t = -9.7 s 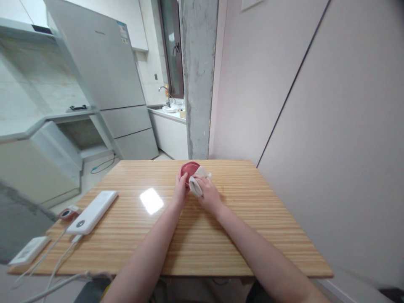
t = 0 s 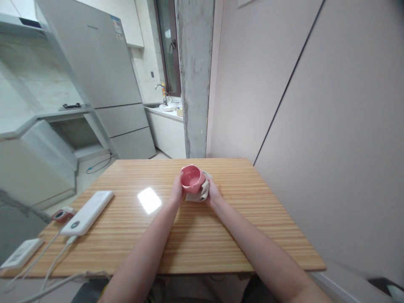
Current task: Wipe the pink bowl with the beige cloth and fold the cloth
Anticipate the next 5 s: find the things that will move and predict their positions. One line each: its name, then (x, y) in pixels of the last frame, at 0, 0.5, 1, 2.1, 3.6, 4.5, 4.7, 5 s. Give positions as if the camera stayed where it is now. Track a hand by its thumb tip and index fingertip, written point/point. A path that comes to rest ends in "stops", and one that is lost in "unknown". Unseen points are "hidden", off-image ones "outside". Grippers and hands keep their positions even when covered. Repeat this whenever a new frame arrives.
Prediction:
pink bowl: (192, 179) (191, 179) (190, 177) (246, 168) stops
beige cloth: (200, 193) (200, 193) (194, 204) (194, 195) (195, 187) (196, 184) stops
left hand: (184, 171)/(189, 172) (183, 171)/(187, 172) (183, 170)/(185, 169) (205, 207)/(206, 200) (172, 182)/(168, 182) (177, 183)/(170, 176) (177, 178)/(173, 170) (173, 181)/(168, 178)
right hand: (203, 175)/(196, 176) (203, 174)/(198, 176) (191, 193)/(193, 173) (237, 171)/(243, 170) (214, 184)/(215, 173) (219, 182)/(218, 174) stops

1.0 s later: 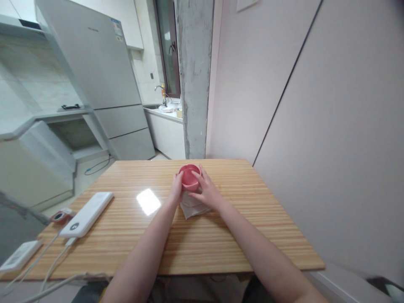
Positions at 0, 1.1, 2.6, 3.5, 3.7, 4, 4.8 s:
pink bowl: (190, 178) (245, 169) stops
beige cloth: (194, 205) (194, 195) (195, 187) (195, 184) stops
left hand: (183, 170)/(185, 170) (205, 207)/(206, 200) (171, 183)/(168, 182) (177, 184)/(170, 176) (177, 179)/(172, 171) (173, 182)/(168, 179) (169, 184)/(171, 179)
right hand: (191, 193)/(192, 174) (237, 172)/(242, 170) (214, 185)/(214, 173) (219, 182)/(218, 174) (219, 182)/(218, 175) (219, 182)/(217, 175) (221, 184)/(220, 183)

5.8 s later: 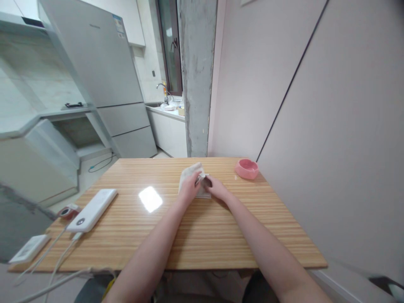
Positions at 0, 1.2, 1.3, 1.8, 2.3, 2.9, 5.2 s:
pink bowl: (247, 169) (247, 169) (247, 169) (247, 169) (247, 169) (242, 168) (136, 174)
beige cloth: (194, 179) (268, 202) (268, 203) (266, 204) (266, 204) (266, 204) (200, 195)
left hand: (199, 181)/(202, 173) (196, 180)/(197, 185) stops
right hand: (205, 187)/(200, 179) (256, 197)/(259, 187) (251, 194)/(258, 187) (204, 185)/(204, 180) (204, 181)/(199, 176) (236, 172)/(240, 169) (201, 176)/(199, 172)

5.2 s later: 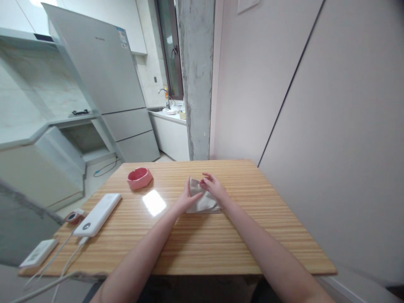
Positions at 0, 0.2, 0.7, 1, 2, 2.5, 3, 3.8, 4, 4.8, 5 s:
pink bowl: (140, 178) (140, 178) (140, 178) (140, 178) (140, 178) (140, 178) (141, 175) (205, 179) (205, 180) (205, 181) (205, 176)
beige cloth: (203, 199) (196, 197) (124, 211) (121, 214) (125, 214) (125, 214) (125, 214) (125, 214) (125, 214) (176, 211) (197, 201)
right hand: (204, 179)/(202, 175) (207, 183)/(204, 179) (204, 189)/(201, 187) (205, 189)/(201, 187) (204, 182)/(202, 183) (207, 178)/(202, 179) (210, 176)/(204, 177) (213, 174)/(210, 172) (218, 173)/(213, 172) (212, 175)/(211, 169) (197, 188)/(198, 174)

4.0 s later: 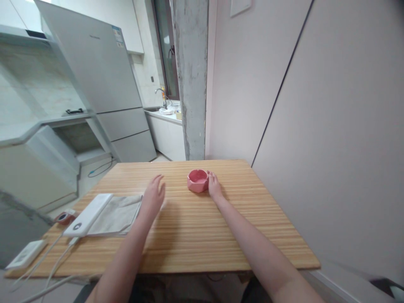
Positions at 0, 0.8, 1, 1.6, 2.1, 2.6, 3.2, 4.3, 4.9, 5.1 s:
pink bowl: (198, 180) (198, 181) (198, 176) (189, 181) (195, 174) (186, 175) (186, 176) (190, 174) (192, 173) (189, 173)
beige cloth: (116, 215) (168, 211) (187, 200) (198, 176) (201, 177) (194, 180) (193, 184) (197, 182) (196, 181) (193, 180)
left hand: (164, 187)/(164, 179) (159, 201)/(158, 202) (180, 187)/(181, 186) (192, 180)/(192, 177) (194, 177)/(187, 172) (187, 173)/(182, 167) (188, 175)/(184, 169) (194, 178)/(184, 169) (194, 176)/(185, 170) (190, 175)/(185, 169)
right hand: (211, 173)/(206, 172) (205, 175)/(205, 169) (189, 188)/(191, 174) (199, 186)/(197, 179) (195, 187)/(196, 184) (195, 190)/(190, 188) (195, 193)/(191, 191) (195, 186)/(193, 186) (197, 185)/(193, 184) (195, 190)/(192, 185)

